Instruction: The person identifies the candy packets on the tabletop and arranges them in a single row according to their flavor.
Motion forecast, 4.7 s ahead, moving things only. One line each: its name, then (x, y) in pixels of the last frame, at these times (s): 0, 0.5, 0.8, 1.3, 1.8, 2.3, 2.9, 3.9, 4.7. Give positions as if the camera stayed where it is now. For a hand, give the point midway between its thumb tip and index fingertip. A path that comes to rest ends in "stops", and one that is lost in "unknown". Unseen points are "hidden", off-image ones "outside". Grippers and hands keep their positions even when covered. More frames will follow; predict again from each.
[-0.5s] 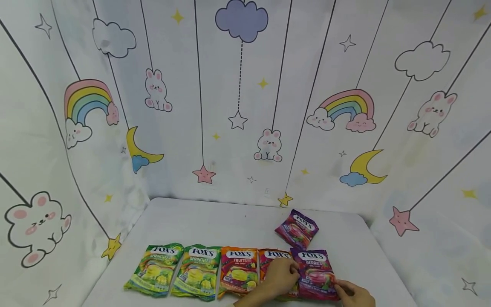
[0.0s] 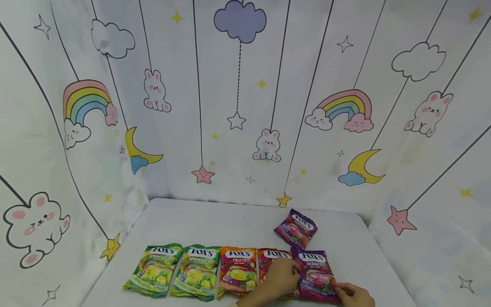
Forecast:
left hand: (302, 276) (302, 276) (301, 273) (297, 260) (296, 247) (290, 241) (283, 237) (279, 235) (279, 233)

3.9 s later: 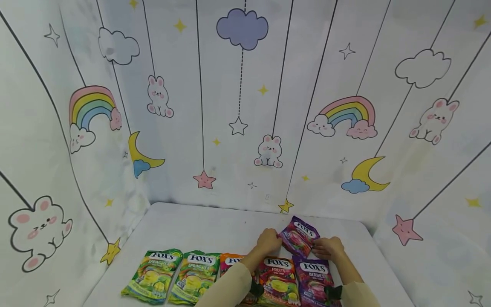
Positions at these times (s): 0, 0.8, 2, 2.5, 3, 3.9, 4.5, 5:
purple Fox's berries candy packet: (299, 236) (298, 236) (295, 232) (297, 231) (301, 233) (311, 235) (318, 239) (326, 246)
left hand: (280, 242) (280, 240) (278, 236) (281, 234) (284, 236) (296, 240) (304, 246) (313, 256)
right hand: (317, 245) (316, 247) (314, 238) (315, 235) (319, 235) (332, 237) (340, 241) (348, 246)

